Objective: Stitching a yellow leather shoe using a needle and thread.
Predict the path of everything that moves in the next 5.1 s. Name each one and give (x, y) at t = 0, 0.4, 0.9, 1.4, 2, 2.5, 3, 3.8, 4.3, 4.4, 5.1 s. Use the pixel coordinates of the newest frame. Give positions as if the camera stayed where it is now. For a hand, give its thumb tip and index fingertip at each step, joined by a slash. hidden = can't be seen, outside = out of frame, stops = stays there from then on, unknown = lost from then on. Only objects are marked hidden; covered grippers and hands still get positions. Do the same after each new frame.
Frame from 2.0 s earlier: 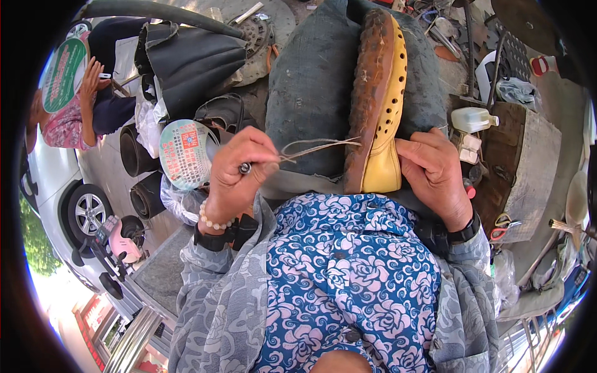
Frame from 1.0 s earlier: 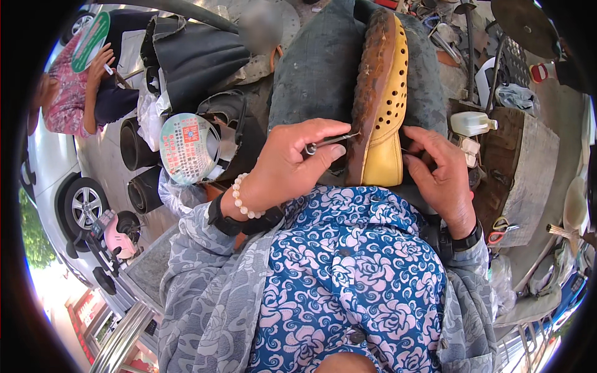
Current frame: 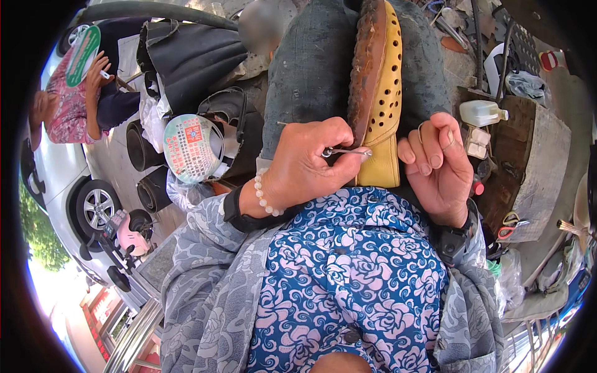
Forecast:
yellow perforated leather shoe: (377, 89) (379, 96) (382, 90) (383, 88) (376, 78) (370, 99) (373, 103) (394, 101) stops
stitching awl needle: (343, 151) (344, 164) (349, 155) (369, 135) (353, 125) (337, 141) (329, 161) (312, 145) (351, 152) (355, 155) (352, 149)
beige thread: (422, 129) (434, 126) (434, 131) (412, 137) (388, 144) (396, 148) (404, 151) (320, 136) stops
left hand: (365, 156)/(347, 150) (360, 159)/(348, 155) (364, 154)/(351, 150) (374, 142)/(349, 139) (358, 129)/(337, 132) (348, 146)/(330, 143) (343, 166)/(328, 147) (295, 169)/(302, 129) (301, 170)/(339, 145) (304, 168)/(345, 148) (307, 163)/(344, 143)
right hand: (453, 131)/(439, 112) (446, 157)/(432, 146) (442, 164)/(428, 153) (428, 125)/(410, 127) (428, 131)/(413, 130) (453, 139)/(436, 133) (472, 141)/(462, 123) (402, 160)/(390, 116) (380, 169)/(387, 123) (380, 169)/(387, 124) (385, 181)/(386, 119)

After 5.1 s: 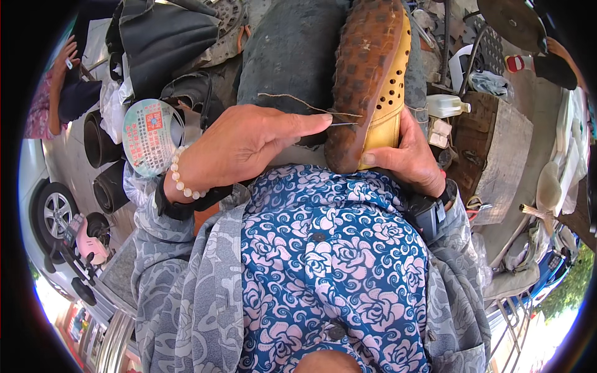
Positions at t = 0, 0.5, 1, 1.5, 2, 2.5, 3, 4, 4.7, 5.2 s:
yellow perforated leather shoe: (370, 82) (376, 81) (377, 83) (375, 85) (368, 85) (365, 89) (360, 89) (354, 87) (348, 81) (347, 81)
stitching awl needle: (336, 124) (353, 124) (339, 129) (340, 133) (331, 132) (319, 131) (320, 130) (330, 136) (316, 135) (314, 140)
left hand: (286, 139)/(328, 117) (303, 136)/(343, 116) (287, 141)/(324, 124) (288, 143)/(326, 126) (281, 143)/(320, 126) (267, 140)/(312, 124) (265, 136)/(314, 125) (288, 147)/(331, 132) (282, 148)/(319, 132) (300, 142)/(312, 132)
right hand: (368, 156)/(365, 100) (384, 148)/(373, 92) (371, 154)/(371, 101) (370, 157)/(368, 104) (358, 156)/(359, 106) (372, 154)/(352, 111) (357, 146)/(340, 119) (351, 149)/(336, 133) (346, 150)/(333, 125) (340, 146)/(340, 130)

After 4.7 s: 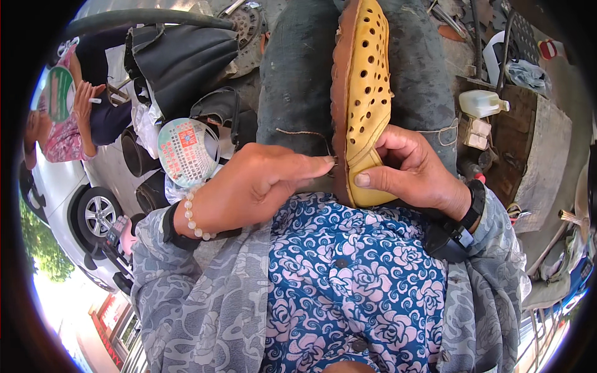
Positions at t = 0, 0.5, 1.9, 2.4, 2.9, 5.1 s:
yellow perforated leather shoe: (362, 103) (362, 102) (311, 98) (305, 119) (340, 87) (377, 92)
stitching awl needle: (332, 165) (333, 167) (319, 176) (322, 196) hidden (282, 160)
beige thread: (312, 133) (312, 133) (448, 159) (442, 171) (388, 205) (332, 135)
left hand: (299, 178)/(334, 162) (318, 170)/(330, 159) (289, 173)/(303, 163) (294, 184)/(308, 166) (314, 165)/(321, 156) (248, 186)/(269, 155)
right hand: (362, 180)/(349, 153) (357, 175)/(357, 157) (383, 252)/(382, 238) (389, 280)/(384, 263) (408, 226)/(411, 216) (415, 162)/(431, 101)

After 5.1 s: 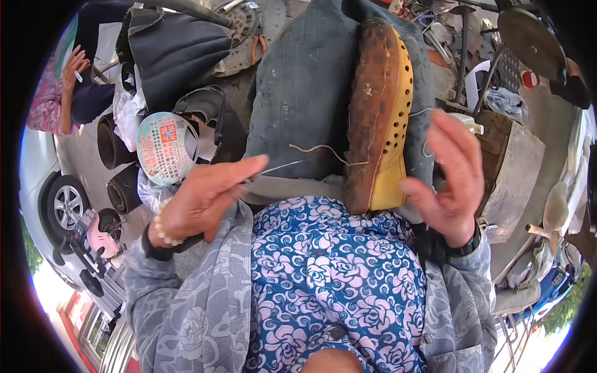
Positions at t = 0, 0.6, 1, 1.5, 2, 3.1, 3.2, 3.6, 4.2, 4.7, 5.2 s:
yellow perforated leather shoe: (380, 117) (387, 122) (386, 122) (384, 125) (368, 129) (358, 118) (368, 124) (372, 127) (382, 122) (383, 122) (387, 124)
stitching awl needle: (274, 169) (347, 172) (352, 177) (347, 176) (319, 176) (321, 180) (332, 181) (339, 180) (350, 180) (358, 177) (365, 173)
left hand: (238, 192)/(263, 162) (289, 192)/(333, 171) (299, 191)/(339, 172) (290, 185)/(333, 170) (263, 192)/(308, 173) (274, 194)/(312, 177) (280, 195)/(326, 177) (275, 196)/(330, 179) (296, 190)/(340, 179) (323, 187)/(348, 177) (338, 183)/(359, 179)
right hand: (404, 182)/(428, 132) (388, 182)/(382, 152) (388, 183)/(382, 155) (386, 189)/(376, 163) (379, 241)/(371, 185) (361, 213)/(369, 194) (368, 205)/(381, 196) (372, 196)/(377, 196) (380, 197)/(375, 189) (385, 186)/(384, 182) (391, 179)/(395, 181)

